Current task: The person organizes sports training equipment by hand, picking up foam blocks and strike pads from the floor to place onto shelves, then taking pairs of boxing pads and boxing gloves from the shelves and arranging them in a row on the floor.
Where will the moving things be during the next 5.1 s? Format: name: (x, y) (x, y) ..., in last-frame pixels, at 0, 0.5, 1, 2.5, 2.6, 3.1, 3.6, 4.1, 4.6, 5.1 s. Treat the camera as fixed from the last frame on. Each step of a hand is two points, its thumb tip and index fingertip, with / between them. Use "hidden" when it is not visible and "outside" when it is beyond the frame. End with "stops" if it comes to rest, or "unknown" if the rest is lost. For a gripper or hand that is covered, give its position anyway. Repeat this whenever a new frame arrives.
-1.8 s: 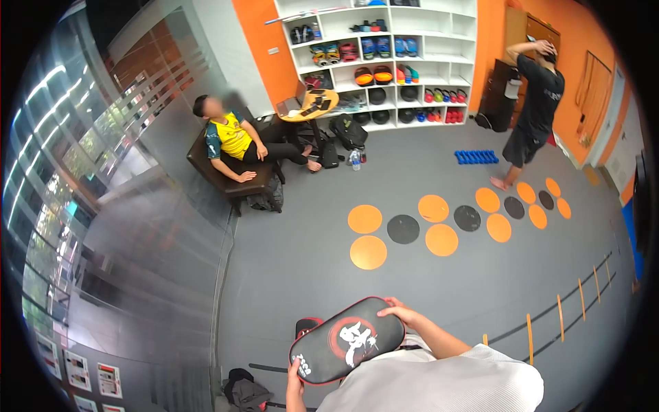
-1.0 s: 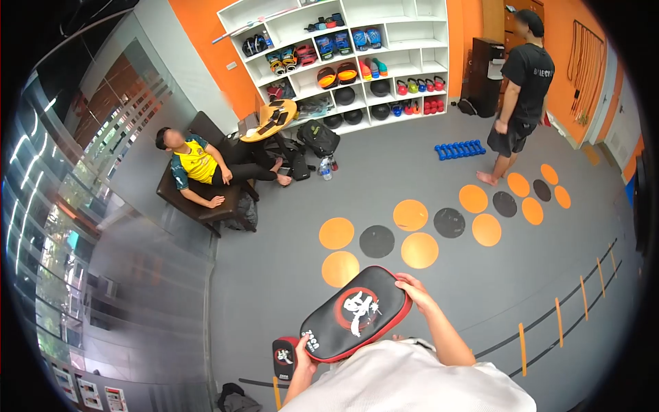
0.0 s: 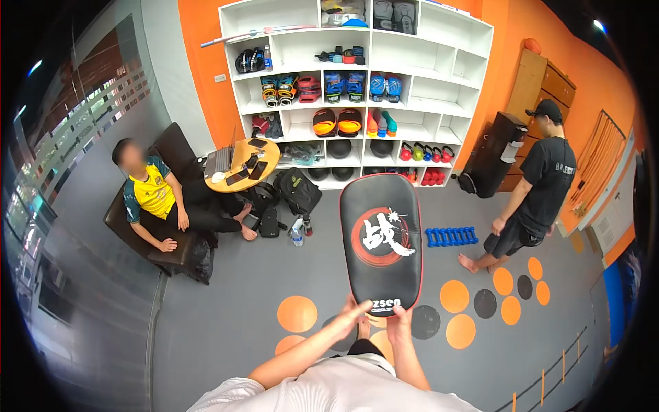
black and red strike pad: (381, 244) (363, 209) (354, 256) outside (209, 410) outside outside outside outside (310, 346)
black and red strike pad: outside outside outside outside outside outside outside outside outside (254, 308)
left hand: (364, 300)/(361, 291) (320, 195)/(318, 195) (319, 267)/(316, 269) outside outside outside unknown
right hand: (394, 310)/(401, 292) (408, 212)/(400, 203) (388, 221)/(382, 226) outside outside outside outside unknown

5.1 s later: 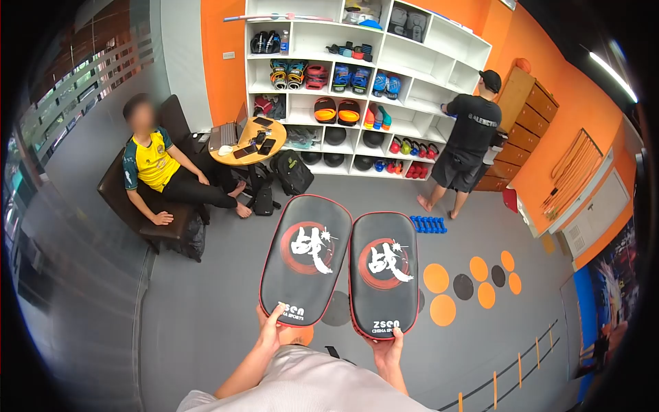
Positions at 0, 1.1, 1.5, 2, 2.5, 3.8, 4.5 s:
black and red strike pad: (384, 274) (371, 115) (370, 80) (352, 43) (335, 34) (319, 36) (320, 44)
black and red strike pad: (306, 260) (333, 115) (333, 69) (323, 41) (311, 35) (303, 33) (302, 37)
left hand: (283, 306)/(274, 301) (332, 118)/(324, 126) (332, 69)/(318, 66) (334, 43)/(324, 37) (323, 35)/(313, 29) (317, 32)/(307, 28) (316, 77)/(314, 77)
right hand: (397, 329)/(393, 318) (384, 118)/(390, 122) (372, 84)/(383, 85) (356, 49)/(367, 45) (337, 37)/(347, 33) (322, 39)/(329, 34) (356, 106)/(357, 110)

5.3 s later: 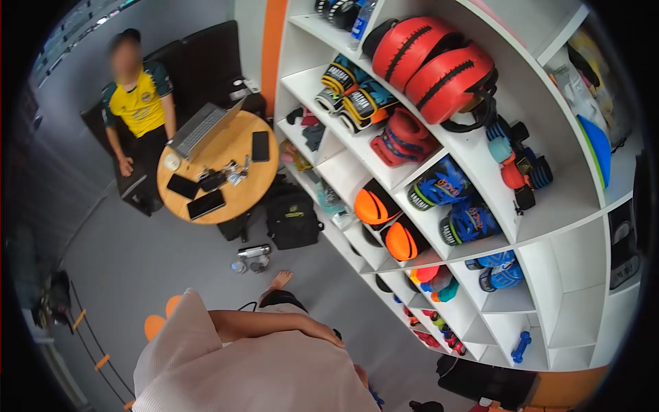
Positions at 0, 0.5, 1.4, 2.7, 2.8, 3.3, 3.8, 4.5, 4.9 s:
left hand: (340, 345)/(338, 347) (338, 366)/(336, 363) (293, 347)/(285, 344) (386, 359)/(387, 356) (389, 378)/(394, 374) (390, 403)/(407, 400) (408, 411)/(406, 410) (372, 268)/(375, 268) (343, 217)/(345, 220)
right hand: (347, 369)/(346, 368) (363, 370)/(362, 366) (351, 371)/(350, 369) (400, 344)/(384, 342) (407, 349)/(387, 347) (416, 383)/(407, 376) (428, 389)/(431, 375) (418, 306)/(414, 298) (409, 272)/(408, 266)

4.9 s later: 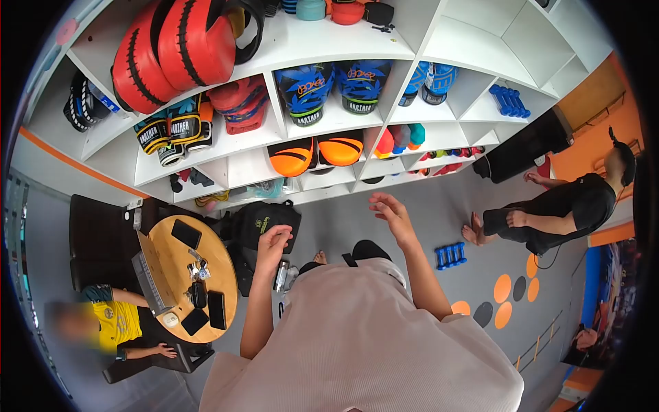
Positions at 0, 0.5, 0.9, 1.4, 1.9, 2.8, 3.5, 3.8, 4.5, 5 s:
black and red strike pad: (199, 41) (199, 41) (199, 41) (199, 41) (199, 41) (199, 41) (220, 20) (228, 21) (408, 131) (393, 248)
black and red strike pad: (139, 64) (139, 64) (139, 64) (139, 64) (139, 64) (139, 64) (150, 49) (151, 58) (253, 231) outside
left hand: (289, 232)/(293, 230) (281, 217)/(286, 216) (273, 203)/(276, 201) (317, 148)/(319, 148) (340, 148)/(340, 151) (201, 58)/(198, 52) (170, 65)/(102, 88) (173, 72)/(101, 97) (290, 355)/(258, 334) outside
right hand: (379, 203)/(374, 195) (367, 187)/(362, 182) (367, 179)/(363, 170) (412, 149)/(405, 147) (407, 143)/(401, 146) (418, 102)/(404, 92) (198, 59)/(250, 7) (195, 49)/(251, 1) (497, 173)/(484, 180) (459, 191)/(450, 205)

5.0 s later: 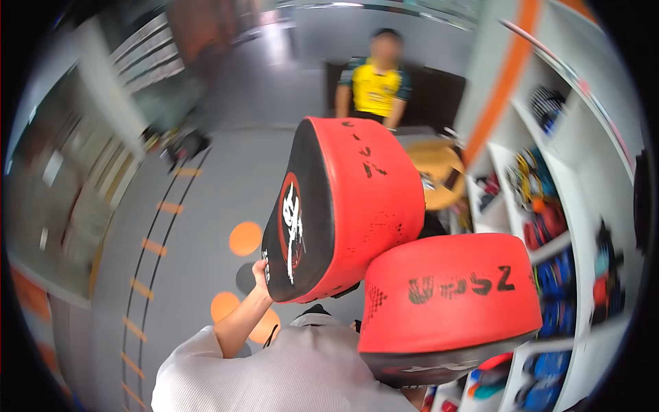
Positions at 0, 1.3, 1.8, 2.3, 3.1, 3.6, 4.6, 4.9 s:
black and red strike pad: (449, 307) (114, 236) (119, 212) (143, 205) (170, 217) stops
black and red strike pad: (342, 208) (111, 273) (122, 277) (145, 251) (175, 245) (175, 248) (175, 248) hidden
left hand: (265, 259)/(289, 248) (103, 296)/(105, 296) (100, 270)/(105, 272) (126, 243)/(130, 246) (161, 231)/(163, 234) (132, 226)/(134, 228) (135, 212)/(137, 212) (157, 230)/(160, 231)
right hand: (497, 355)/(489, 347) (119, 241)/(123, 250) (115, 208)/(120, 216) (137, 201)/(142, 203) (169, 213)/(173, 215) (154, 202)/(154, 201) (143, 272)/(146, 269) (154, 304)/(157, 302)

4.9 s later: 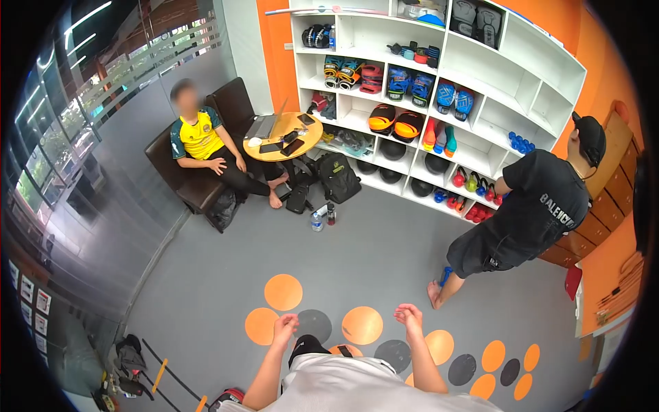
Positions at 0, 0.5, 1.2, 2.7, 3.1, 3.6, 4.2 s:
teal leaf-patterned boxing glove: (333, 70) (333, 70) (333, 70) (331, 66) (324, 64) (330, 85) (361, 107)
teal leaf-patterned boxing glove: (350, 73) (350, 73) (350, 73) (347, 72) (347, 74) (370, 89) (393, 111)
left hand: (295, 318)/(296, 317) (281, 214)/(282, 216) (349, 120)/(349, 123) (332, 51)/(325, 55) (324, 51)/(322, 56) (327, 69)/(331, 72) (370, 86)/(375, 90)
right hand: (404, 309)/(400, 306) (386, 190)/(383, 190) (425, 133)/(423, 134) (345, 55)/(349, 57) (346, 58)/(347, 58) (374, 69)/(370, 71) (401, 82)/(393, 86)

